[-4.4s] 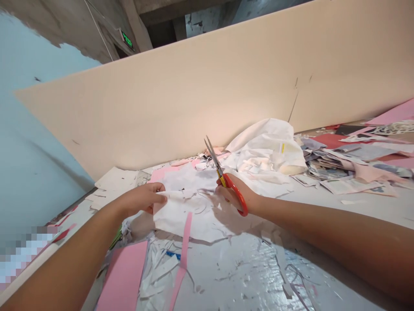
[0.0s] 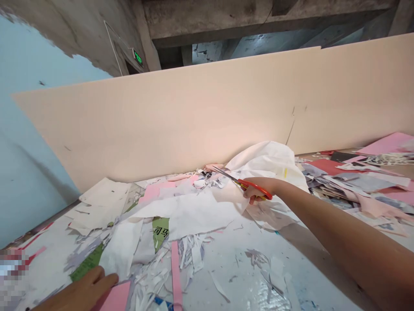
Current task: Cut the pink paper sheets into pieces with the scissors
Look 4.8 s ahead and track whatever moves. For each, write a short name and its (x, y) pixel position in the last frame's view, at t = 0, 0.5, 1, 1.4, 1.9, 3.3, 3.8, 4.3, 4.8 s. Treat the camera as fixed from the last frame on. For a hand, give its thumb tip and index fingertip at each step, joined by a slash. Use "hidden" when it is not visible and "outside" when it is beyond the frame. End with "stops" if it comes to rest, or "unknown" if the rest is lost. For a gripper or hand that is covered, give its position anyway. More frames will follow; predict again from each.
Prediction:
red and yellow scissors: (241, 182) (241, 181) (242, 162) (250, 224) (260, 258) (239, 244) (238, 244) stops
pink paper rectangle: (116, 297) (105, 298) (92, 298) stops
long white sheet: (191, 213) (191, 213) (191, 213) (191, 206) (199, 207) (196, 206) stops
right hand: (248, 199)/(246, 192) (242, 194)/(244, 189) (233, 161)/(241, 176) (244, 212)/(258, 247) (254, 229)/(272, 298) (233, 218)/(239, 262) (233, 222)/(240, 259) (233, 228)/(241, 256) (235, 214)/(237, 260)

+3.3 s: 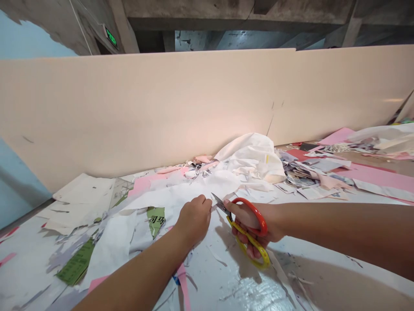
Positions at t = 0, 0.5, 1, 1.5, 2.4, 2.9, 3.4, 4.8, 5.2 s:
red and yellow scissors: (233, 218) (232, 218) (231, 218) (231, 216) (225, 211) (226, 212) (230, 211) (238, 201) (243, 199)
left hand: (209, 207)/(208, 212) (209, 209)/(209, 213) (211, 210)/(210, 216) (209, 208)/(210, 214) (209, 208)/(209, 214) (210, 210)/(211, 215) (190, 203)/(196, 204) (200, 210)/(201, 197) unknown
right hand: (227, 198)/(234, 232) (227, 201)/(235, 229) (227, 207)/(235, 227) (229, 194)/(232, 231) (223, 196)/(224, 221) (224, 200)/(226, 221) (223, 195)/(234, 229) (230, 192)/(249, 213) (234, 188)/(253, 211)

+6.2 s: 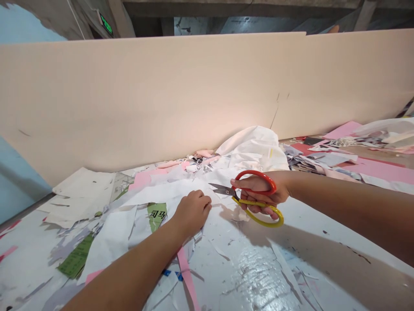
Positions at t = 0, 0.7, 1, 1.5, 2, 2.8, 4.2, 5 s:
red and yellow scissors: (236, 194) (237, 193) (230, 191) (232, 190) (229, 189) (225, 198) (223, 200) (247, 194)
left hand: (209, 203)/(211, 206) (198, 191)/(200, 199) (201, 193)/(204, 199) (198, 190)/(200, 195) (198, 190)/(201, 195) (210, 210)/(210, 215) (211, 211)/(210, 216) (181, 192)/(188, 187)
right hand: (229, 177)/(245, 208) (232, 176)/(246, 207) (225, 174)/(236, 206) (231, 170)/(238, 205) (226, 171)/(234, 203) (218, 183)/(229, 208) (220, 188)/(227, 209) (241, 190)/(258, 210)

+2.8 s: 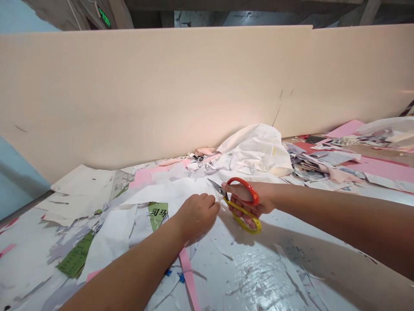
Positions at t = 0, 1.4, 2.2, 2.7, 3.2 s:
red and yellow scissors: (228, 197) (226, 199) (252, 194) (244, 204) (255, 186)
long white sheet: (185, 189) (185, 189) (189, 191) (193, 189) (200, 189)
left hand: (212, 209)/(212, 214) (213, 210)/(212, 215) (182, 191)/(189, 186) (195, 199)/(190, 184) (196, 201)/(195, 187)
right hand: (221, 181)/(232, 207) (222, 187)/(230, 208) (246, 189)/(263, 210) (244, 215)/(261, 216) (252, 196)/(268, 194)

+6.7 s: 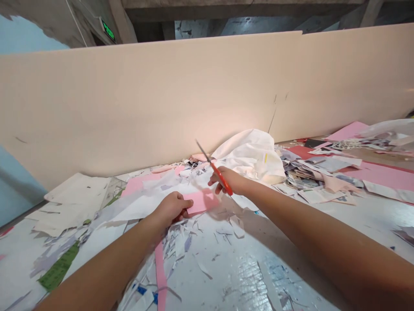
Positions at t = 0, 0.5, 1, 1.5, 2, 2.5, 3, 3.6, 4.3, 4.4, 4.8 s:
red and yellow scissors: (214, 168) (217, 177) (216, 177) (208, 188) (209, 188) (210, 187) (209, 189) (207, 189) (211, 204) (215, 223) (218, 252)
pink paper rectangle: (199, 202) (195, 205) (196, 206) (193, 208) (192, 211) (161, 253) outside stops
long white sheet: (162, 195) (162, 195) (162, 195) (162, 195) (162, 195) (162, 195) (162, 195) (170, 196) (165, 201) (165, 201) (167, 203)
left hand: (194, 200)/(183, 201) (186, 207)/(177, 206) (188, 206)/(179, 206) (184, 206)/(178, 207) (184, 206)/(180, 209) unknown
right hand: (213, 177)/(214, 177) (216, 187)/(217, 188) (215, 187)/(217, 185) (210, 202)/(215, 193) (211, 201)/(216, 194) (209, 195)/(217, 193) (209, 197)/(216, 193) (209, 200)/(214, 193) (208, 200)/(219, 224) (211, 211)/(225, 245) (215, 235)/(230, 281)

